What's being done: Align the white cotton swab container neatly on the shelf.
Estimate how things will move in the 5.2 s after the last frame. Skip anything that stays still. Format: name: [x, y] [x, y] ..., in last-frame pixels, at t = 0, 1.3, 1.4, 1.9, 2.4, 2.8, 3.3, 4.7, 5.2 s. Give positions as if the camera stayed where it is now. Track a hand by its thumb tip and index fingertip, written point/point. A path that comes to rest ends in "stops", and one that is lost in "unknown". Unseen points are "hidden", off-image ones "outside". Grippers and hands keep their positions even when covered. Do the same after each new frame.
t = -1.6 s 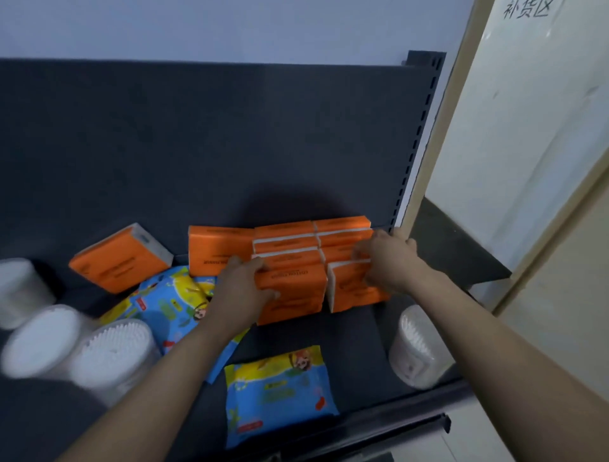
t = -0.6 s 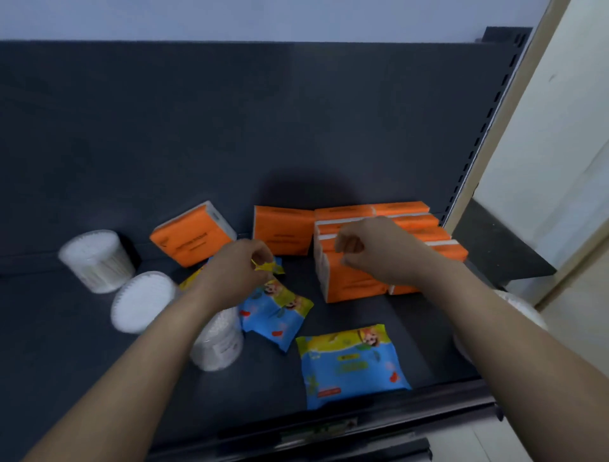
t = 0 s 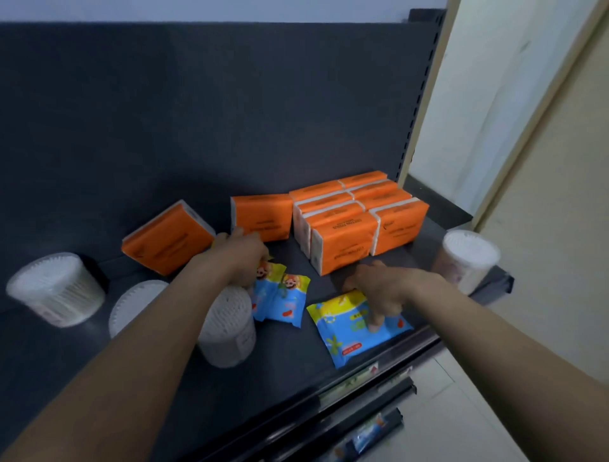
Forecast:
blue and yellow wet wipes pack: [358, 326] outside outside hidden hidden hidden hidden outside hidden
blue and yellow wet wipes pack: [263, 288] hidden hidden hidden hidden hidden hidden outside outside
right hand: [370, 329]/[342, 286] outside outside unknown

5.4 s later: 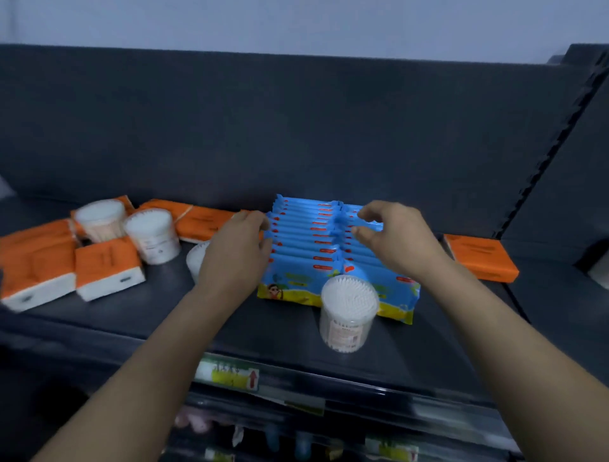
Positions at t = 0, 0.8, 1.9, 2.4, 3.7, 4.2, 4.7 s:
orange cotton tissue pack: [108, 268] [108, 268] [114, 264] [42, 208] outside outside outside
orange cotton tissue pack: [205, 223] [205, 223] [196, 191] [164, 163] outside outside outside
left hand: [266, 236]/[266, 223] [107, 248]/[78, 248] [126, 267]/[93, 267] [34, 198]/[26, 204] outside outside outside
right hand: [353, 225]/[359, 212] [196, 217]/[209, 203] [189, 191]/[207, 169] [162, 159]/[181, 142] unknown

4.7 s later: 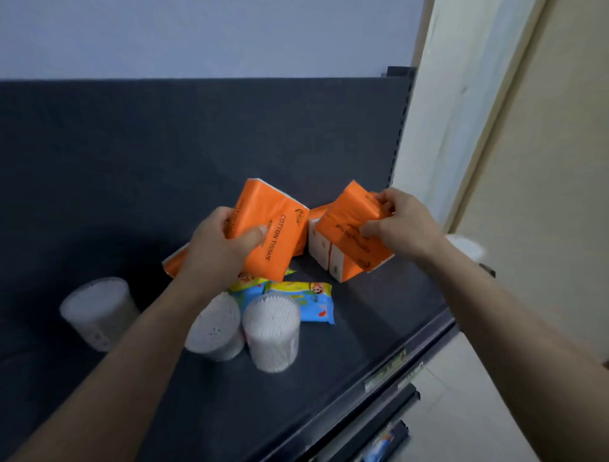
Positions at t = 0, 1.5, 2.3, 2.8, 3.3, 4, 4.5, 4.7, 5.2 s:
orange cotton tissue pack: [268, 229] [378, 259] [371, 255] [371, 255] [371, 255] [371, 255] [371, 255] [371, 255] hidden
orange cotton tissue pack: [356, 227] [406, 244] [419, 239] [419, 239] [419, 239] [419, 239] [419, 239] [419, 239] hidden
blue and yellow wet wipes pack: [255, 280] [255, 280] [255, 280] [255, 280] [262, 276] [261, 282] [245, 276] [226, 259] [161, 265]
blue and yellow wet wipes pack: [304, 301] [304, 301] [304, 301] [304, 301] [305, 298] [315, 287] [297, 240] [293, 229] [244, 221]
left hand: [264, 223]/[254, 218] [372, 258]/[358, 236] [270, 259]/[271, 252] [252, 278]/[249, 271] [251, 282]/[247, 281] [262, 287]/[248, 275] [245, 269]/[240, 265] [223, 254]/[215, 252] [145, 271]/[136, 260]
right hand: [360, 225]/[365, 206] [416, 231]/[399, 219] [321, 238]/[308, 227] [290, 276]/[294, 266] [296, 303]/[282, 265] [303, 289]/[295, 272] [303, 244]/[306, 239] [294, 235]/[295, 225] [230, 205]/[242, 197]

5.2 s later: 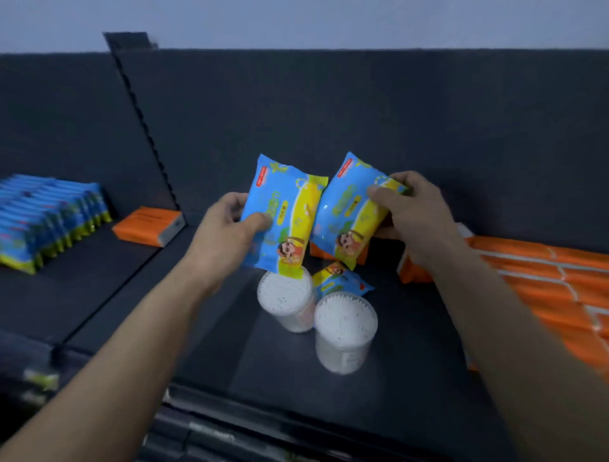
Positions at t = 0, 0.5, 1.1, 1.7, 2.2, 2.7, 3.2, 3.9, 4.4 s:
blue and yellow wet wipes pack: [283, 216] [57, 277] outside outside outside outside outside stops
blue and yellow wet wipes pack: [354, 211] [148, 219] outside outside outside outside outside outside outside
left hand: [266, 215]/[266, 204] [40, 278]/[32, 277] outside outside outside outside outside outside outside
right hand: [363, 191]/[378, 187] [181, 196]/[188, 199] outside outside outside outside outside/[10, 241] outside/[7, 229] outside

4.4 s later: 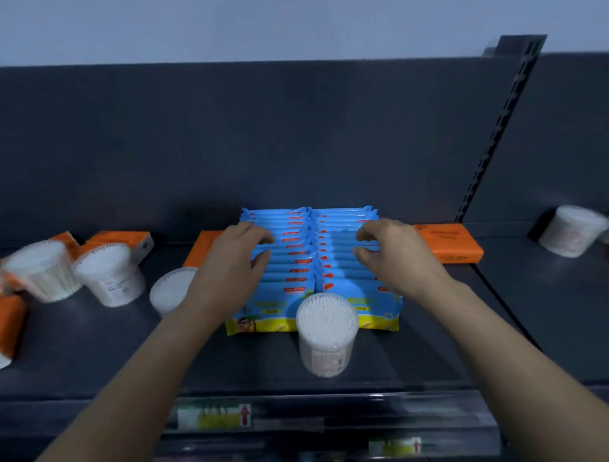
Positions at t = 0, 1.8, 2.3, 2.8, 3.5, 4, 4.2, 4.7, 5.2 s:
orange cotton tissue pack: [9, 329] hidden outside outside [337, 252] outside outside outside outside
orange cotton tissue pack: [119, 244] [119, 248] [111, 244] [87, 188] [452, 254] outside outside outside outside
right hand: [354, 246]/[357, 233] [98, 253]/[123, 234] [98, 251]/[120, 225] [73, 188]/[82, 163] [471, 239]/[508, 217] outside outside outside outside

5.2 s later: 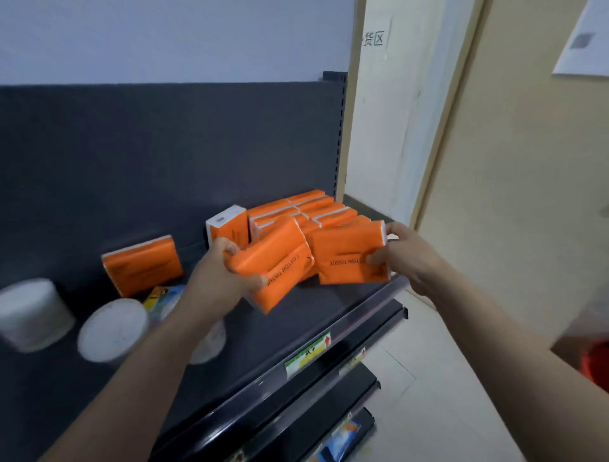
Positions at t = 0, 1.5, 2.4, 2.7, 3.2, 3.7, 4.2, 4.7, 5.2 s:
orange cotton tissue pack: [273, 264] [256, 229] [198, 230] [177, 231] [154, 239] [187, 257] [230, 249] [229, 255] [229, 255]
orange cotton tissue pack: [350, 252] [312, 273] [317, 282] stops
orange cotton tissue pack: [228, 228] [228, 228] [238, 229] [231, 234] [219, 214] [220, 229] [212, 218] stops
left hand: [274, 282]/[248, 258] [255, 243]/[236, 221] [194, 250]/[171, 231] [168, 247]/[149, 228] [141, 253]/[124, 233] [173, 267]/[161, 243] [218, 250]/[201, 231] [159, 254]/[147, 243] [110, 294]/[100, 288]
right hand: [368, 261]/[369, 234] [331, 254]/[322, 237] [249, 218]/[237, 202] [244, 212]/[222, 206] [211, 212]/[200, 197] [224, 225]/[206, 223] [230, 206]/[217, 205] [186, 229]/[181, 225] [144, 261]/[138, 247]

